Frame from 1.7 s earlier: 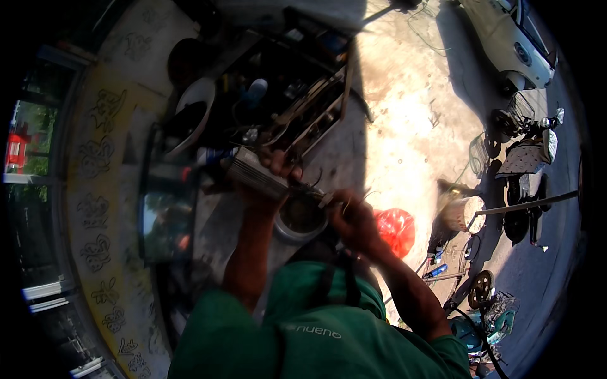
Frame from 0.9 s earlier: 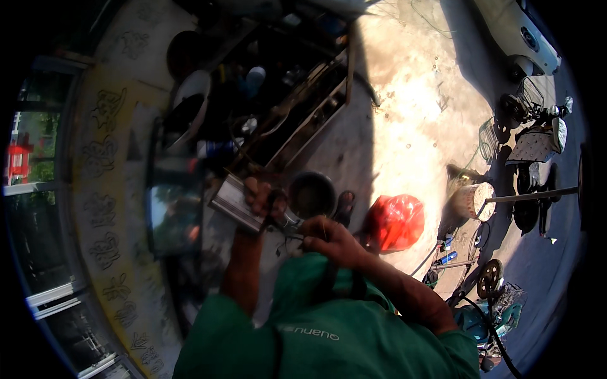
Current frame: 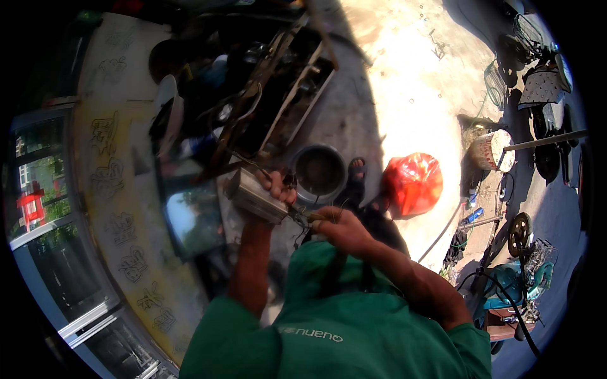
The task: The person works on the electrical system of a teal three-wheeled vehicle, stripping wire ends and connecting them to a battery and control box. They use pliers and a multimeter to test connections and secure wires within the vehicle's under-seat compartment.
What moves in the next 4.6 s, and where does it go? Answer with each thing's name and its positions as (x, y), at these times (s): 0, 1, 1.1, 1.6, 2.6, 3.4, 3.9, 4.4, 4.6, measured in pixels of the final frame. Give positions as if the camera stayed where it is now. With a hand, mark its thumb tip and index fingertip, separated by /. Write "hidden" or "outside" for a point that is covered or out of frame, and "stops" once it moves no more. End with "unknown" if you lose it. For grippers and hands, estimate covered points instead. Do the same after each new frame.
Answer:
silver finned controller box: (257, 196) (205, 77) (205, 77) (205, 77) (205, 77) (205, 77) (205, 77) hidden hidden
white connector with yellow and green wires: (309, 220) hidden hidden hidden hidden hidden (403, 205) stops
small white plug with short wire stubs: hidden hidden hidden hidden (316, 131) (359, 154) (400, 203) (391, 200) (385, 201)
left hand: (229, 182)/(266, 183) (273, 136)/(272, 134) (262, 131)/(262, 130) (263, 128)/(261, 127) (316, 140)/(315, 120) (344, 151)/(360, 147) (395, 207)/(403, 185) (388, 206)/(395, 193) (382, 202)/(384, 193)
right hand: (315, 225)/(311, 221) (366, 204)/(361, 203) (367, 205)/(361, 206) (372, 197)/(366, 197) (385, 221)/(380, 219) (398, 233)/(392, 229) (409, 209)/(398, 203) (405, 205)/(396, 199) (397, 210)/(394, 200)

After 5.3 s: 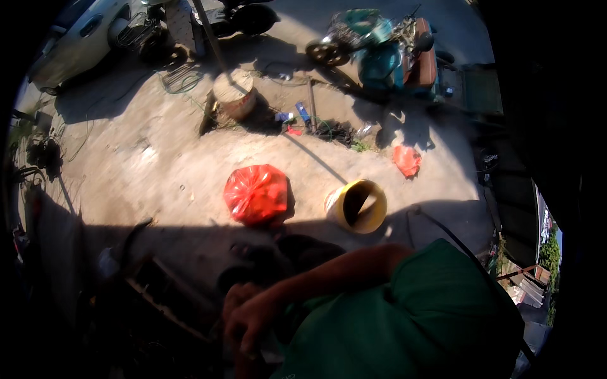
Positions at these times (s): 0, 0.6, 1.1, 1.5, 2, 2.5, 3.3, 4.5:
white connector with yellow and green wires: hidden hidden (268, 333) (269, 343) (268, 343) (252, 314) (236, 288) (235, 291)
left hand: (249, 303)/(244, 303) (247, 293)/(250, 295) (249, 294)/(251, 295) (243, 302)/(245, 302) (241, 305)/(246, 303) (234, 302)/(241, 303) (237, 319)/(232, 313) (240, 311)/(241, 302)
right hand: (243, 351)/(240, 346) (266, 336)/(266, 335) (269, 334)/(265, 337) (262, 340)/(261, 341) (263, 342)/(261, 342) (246, 310)/(246, 306) (240, 294)/(238, 289) (237, 295)/(229, 287)

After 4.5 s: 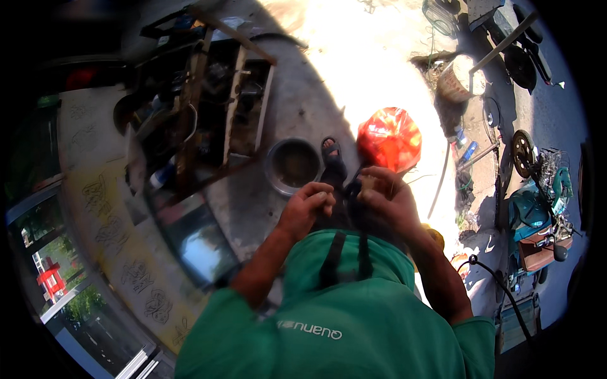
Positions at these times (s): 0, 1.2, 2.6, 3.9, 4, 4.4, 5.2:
white connector with yellow and green wires: (366, 185) (347, 184) (305, 108) (317, 123) (324, 130) (330, 140) (330, 134)
small white plug with short wire stubs: (329, 197) (340, 186) (273, 108) (269, 108) (277, 113) (242, 112) (297, 127)
left hand: (323, 193)/(330, 189) (338, 194)/(336, 187) (276, 106)/(276, 108) (270, 106)/(266, 108) (276, 111)/(275, 112) (238, 110)/(244, 113) (296, 127)/(300, 131)
right hand: (366, 191)/(363, 175) (352, 191)/(347, 176) (306, 106)/(305, 111) (318, 121)/(318, 125) (324, 128)/(324, 132) (330, 138)/(330, 141) (330, 134)/(331, 131)

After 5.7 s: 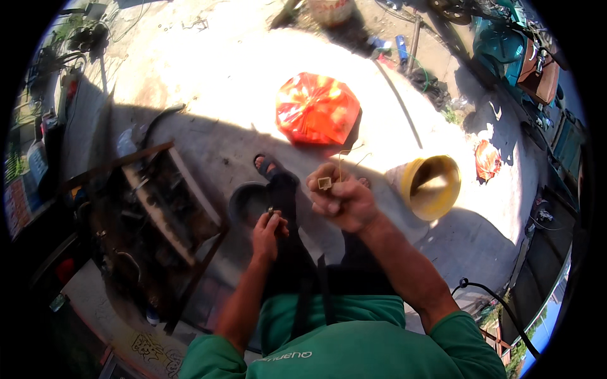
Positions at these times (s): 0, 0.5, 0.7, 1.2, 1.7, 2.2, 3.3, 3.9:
white connector with yellow and green wires: (324, 183) (442, 231) (448, 241) (489, 244) (511, 252) (549, 197) (558, 153) (548, 111)
small white plug with short wire stubs: (271, 211) (339, 238) (336, 240) hidden hidden hidden (551, 160) (546, 115)
left hand: (275, 215)/(280, 213) (340, 241)/(341, 239) (337, 244)/(337, 242) (371, 250)/(371, 249) (464, 250)/(463, 249) (510, 196)/(507, 197) (552, 160)/(549, 159) (547, 114)/(545, 113)
right hand: (337, 188)/(322, 175) (443, 239)/(445, 222) (448, 247)/(452, 234) (492, 246)/(490, 240) (513, 253)/(512, 247) (550, 201)/(549, 197) (559, 154)/(557, 153) (550, 111)/(547, 111)

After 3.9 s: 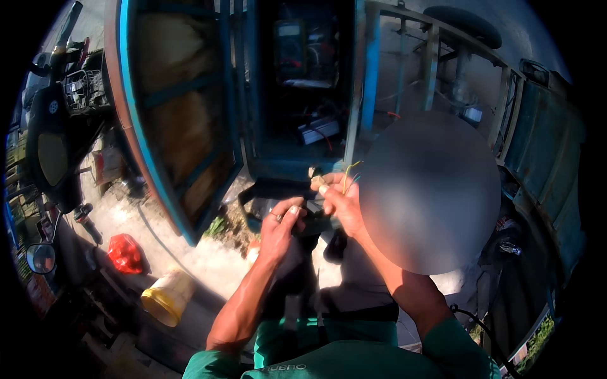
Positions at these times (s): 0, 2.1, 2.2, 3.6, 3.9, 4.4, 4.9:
white connector with yellow and green wires: (319, 183) (322, 120) (325, 121) (323, 117) (319, 117) stops
small white plug with short wire stubs: (293, 209) (298, 128) (300, 127) (295, 117) (295, 122) (306, 118) (309, 118)
left hand: (295, 207)/(299, 199) (296, 129)/(297, 127) (298, 129)/(298, 127) (294, 118)/(291, 115) (292, 123)/(290, 121) (304, 118)/(305, 117) (305, 118)/(305, 117)
right hand: (321, 184)/(322, 181) (317, 125)/(321, 123) (318, 127)/(321, 125) (316, 116)/(318, 118) stops

